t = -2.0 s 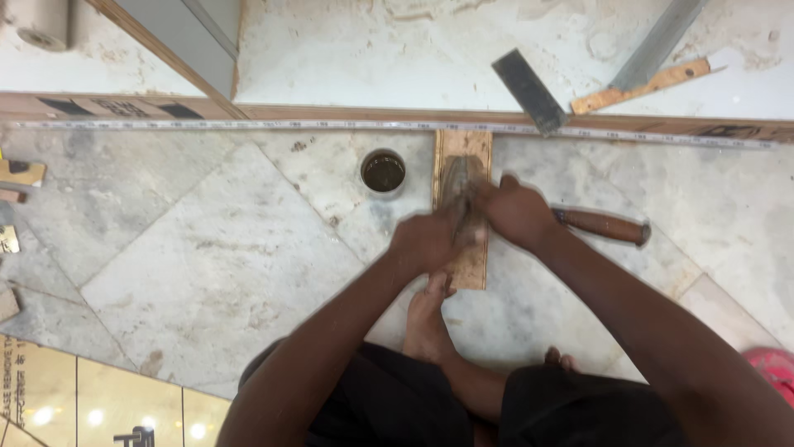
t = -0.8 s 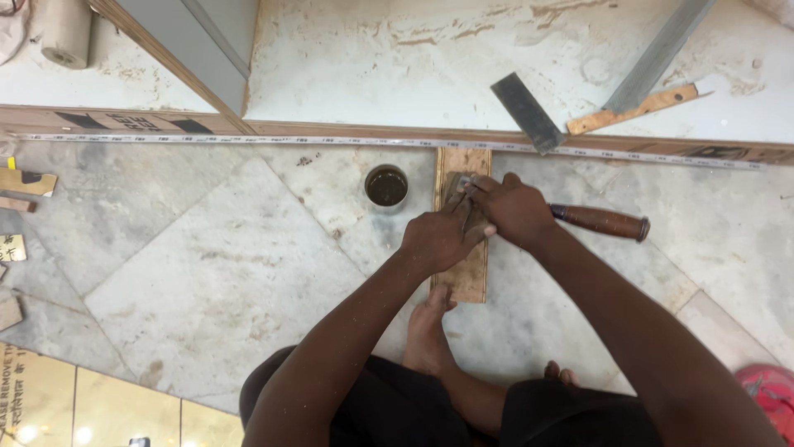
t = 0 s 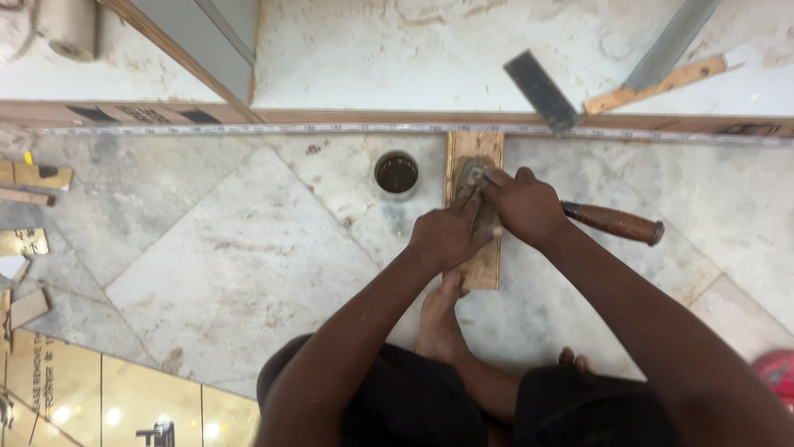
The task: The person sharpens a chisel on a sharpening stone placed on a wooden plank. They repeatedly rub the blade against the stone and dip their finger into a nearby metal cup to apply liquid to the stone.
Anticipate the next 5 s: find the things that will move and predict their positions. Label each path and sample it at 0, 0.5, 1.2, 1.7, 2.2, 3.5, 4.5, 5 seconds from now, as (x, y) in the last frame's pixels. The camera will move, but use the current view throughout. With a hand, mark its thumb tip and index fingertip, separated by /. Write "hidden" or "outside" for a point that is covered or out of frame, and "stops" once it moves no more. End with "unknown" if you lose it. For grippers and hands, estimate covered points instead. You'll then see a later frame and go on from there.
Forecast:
chisel with brown wooden handle: (568, 209) (569, 201) (572, 243) (575, 222) (579, 216) (574, 243) (571, 212) (575, 201)
left hand: (496, 236)/(475, 190) (503, 222)/(474, 187) (490, 271)/(477, 222) (491, 249)/(474, 204) (496, 245)/(482, 195) (490, 265)/(478, 218) (495, 230)/(476, 191) (505, 215)/(481, 182)
right hand: (498, 201)/(484, 182) (497, 199)/(483, 181) (499, 239)/(479, 221) (497, 216)/(485, 194) (503, 209)/(495, 197) (494, 238)/(486, 221) (499, 202)/(484, 183) (500, 195)/(487, 179)

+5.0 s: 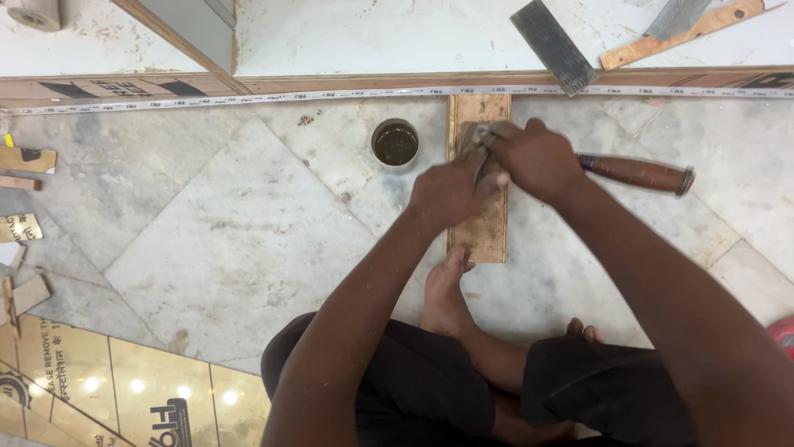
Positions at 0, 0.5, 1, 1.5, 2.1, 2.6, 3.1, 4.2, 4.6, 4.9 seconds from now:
chisel with brown wooden handle: (586, 163) (584, 162) (579, 181) (585, 182) (581, 209) (580, 196) (579, 192) (464, 121) (505, 160) (570, 192)
left hand: (508, 179)/(483, 144) (509, 175)/(481, 141) (504, 194)/(479, 166) (507, 197)/(482, 159) (497, 231)/(474, 183) (495, 228)/(473, 177) (503, 215)/(476, 172) (360, 139)/(323, 105) (363, 123)/(336, 96) (447, 178)/(428, 161)
right hand: (503, 158)/(489, 141) (503, 154)/(486, 135) (502, 179)/(487, 161) (506, 176)/(488, 157) (501, 194)/(485, 181) (502, 184)/(489, 171) (501, 186)/(487, 169) (393, 136)/(408, 119) (434, 150)/(435, 131) (489, 171)/(497, 143)

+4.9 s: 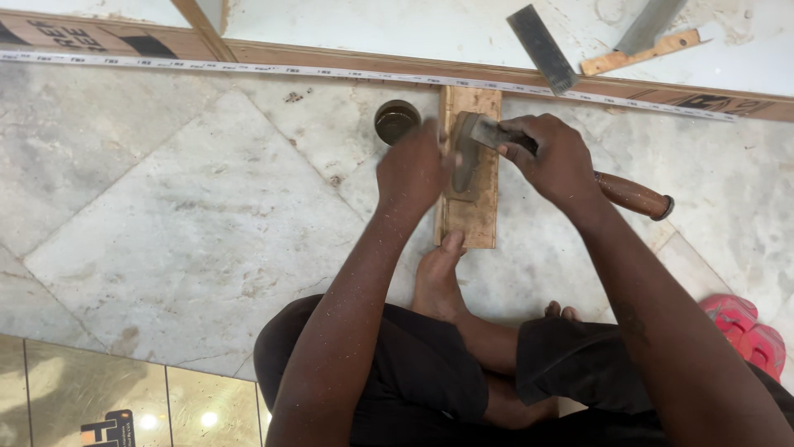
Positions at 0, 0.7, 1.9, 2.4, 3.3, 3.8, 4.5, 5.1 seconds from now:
chisel with brown wooden handle: (573, 170) (586, 185) (580, 199) (587, 207) (565, 188) (562, 188) (577, 168) (580, 178)
left hand: (459, 158)/(438, 141) (480, 201)/(446, 169) (455, 157)/(459, 143) (473, 136)/(484, 133) (481, 203)/(458, 142) (481, 197)/(456, 150) (485, 215)/(479, 160) (495, 220)/(482, 165)
right hand: (499, 152)/(505, 126) (516, 156)/(508, 137) (530, 165)/(543, 148) (522, 193)/(536, 163) (498, 171)/(510, 141) (494, 175)/(500, 147) (493, 172)/(484, 153) (496, 178)/(489, 167)

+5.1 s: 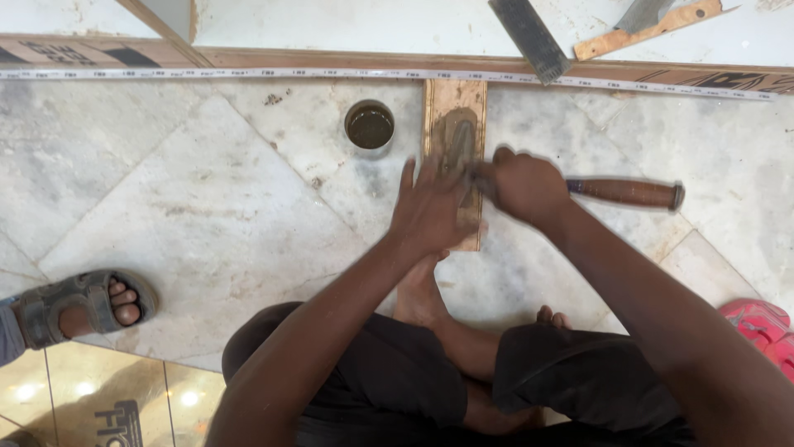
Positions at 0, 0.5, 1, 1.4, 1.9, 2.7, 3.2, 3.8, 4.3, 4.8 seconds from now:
chisel with brown wooden handle: (572, 186) (573, 199) (570, 196) (569, 202) (569, 188) (570, 203) (570, 188) (573, 152) (569, 162) (571, 183)
left hand: (478, 232)/(466, 172) (481, 253)/(465, 184) (476, 251)/(465, 185) (469, 252)/(463, 187) (462, 237)/(465, 173) (468, 250)/(464, 186) (464, 238)/(469, 170) (485, 208)/(472, 141) (476, 216)/(467, 146) (462, 243)/(465, 176)
right hand: (481, 186)/(475, 173) (478, 190)/(469, 173) (478, 188)/(470, 174) (477, 189)/(471, 173) (480, 180)/(478, 169) (479, 186)/(473, 171) (480, 180)/(480, 166) (481, 153)/(476, 138) (480, 165)/(472, 154) (481, 184)/(476, 177)

